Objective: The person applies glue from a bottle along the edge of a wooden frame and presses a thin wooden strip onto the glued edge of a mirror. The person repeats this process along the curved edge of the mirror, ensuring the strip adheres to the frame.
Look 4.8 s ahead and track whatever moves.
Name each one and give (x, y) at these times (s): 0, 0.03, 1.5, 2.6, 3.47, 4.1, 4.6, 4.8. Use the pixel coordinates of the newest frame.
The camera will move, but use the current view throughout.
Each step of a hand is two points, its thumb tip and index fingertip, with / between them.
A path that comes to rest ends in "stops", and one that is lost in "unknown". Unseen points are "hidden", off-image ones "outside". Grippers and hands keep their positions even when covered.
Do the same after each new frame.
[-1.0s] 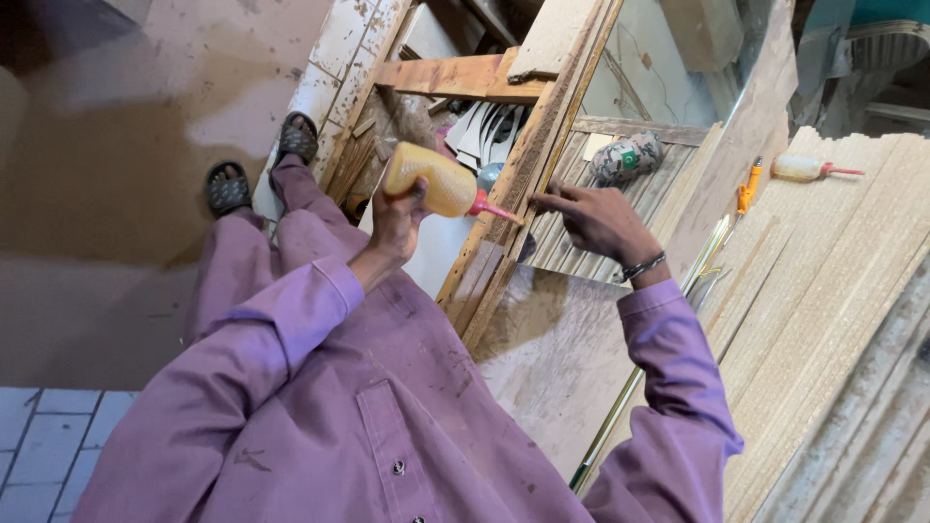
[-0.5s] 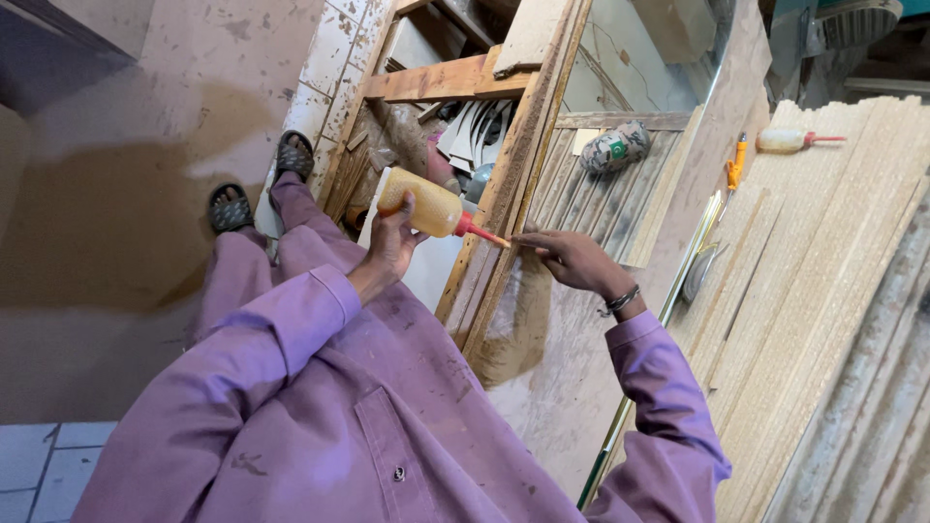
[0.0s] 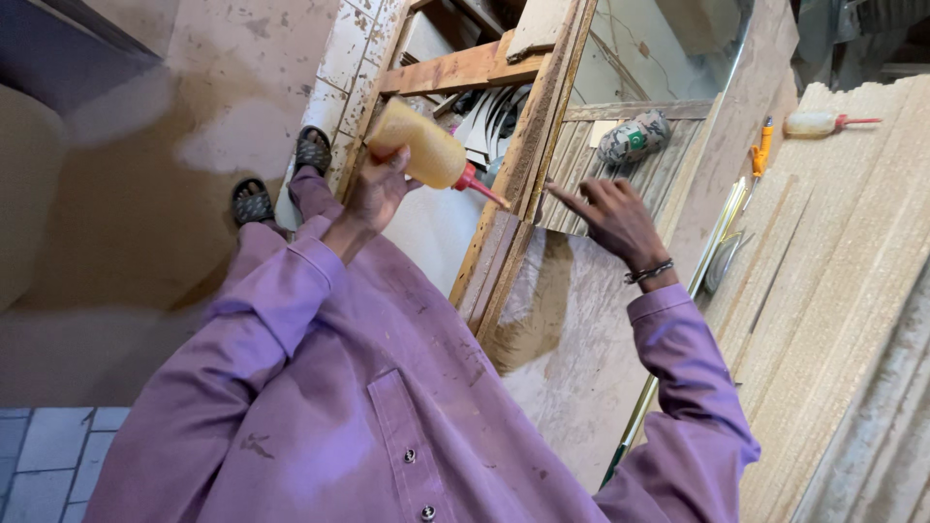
large yellow glue bottle with red nozzle: (421, 147) (422, 145) outside outside outside outside outside outside
left hand: (405, 153)/(415, 130) (406, 153)/(415, 129) outside outside outside outside outside outside
right hand: (588, 194)/(543, 179) (587, 193)/(544, 177) outside outside outside (599, 12)/outside outside outside

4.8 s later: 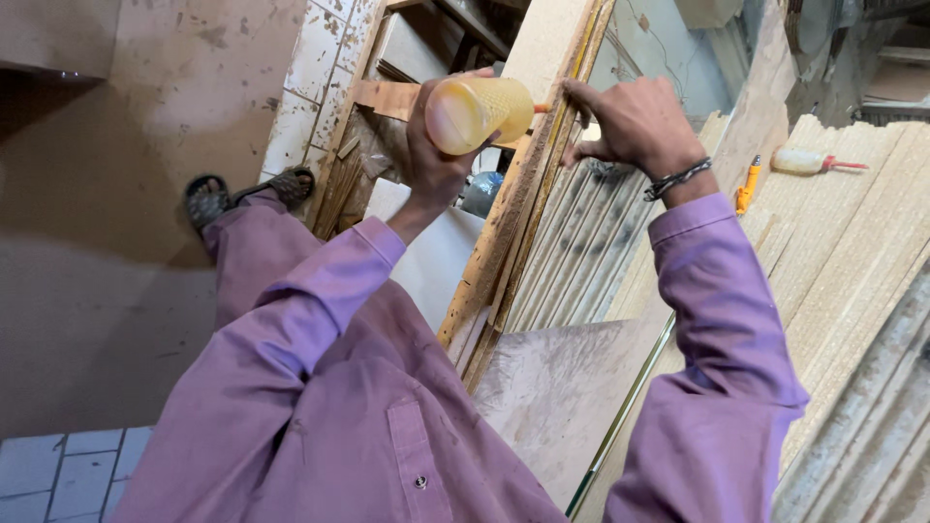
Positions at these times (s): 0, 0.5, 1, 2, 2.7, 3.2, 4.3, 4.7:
large yellow glue bottle with red nozzle: (481, 112) (476, 120) (450, 150) (435, 171) (417, 187) (415, 186) (386, 166) (378, 145)
left hand: (504, 135)/(472, 83) (479, 127)/(456, 99) (446, 148)/(433, 125) (424, 165)/(423, 156) (402, 174)/(411, 175) (394, 169)/(402, 179) (367, 154)/(376, 165) (354, 133)/(369, 144)
right hand: (564, 166)/(569, 88) (604, 142)/(589, 76) (611, 153)/(558, 122) (591, 196)/(537, 166) (557, 239)/(531, 197) (609, 143)/(570, 122) (579, 213)/(524, 191) (567, 143)/(531, 118)

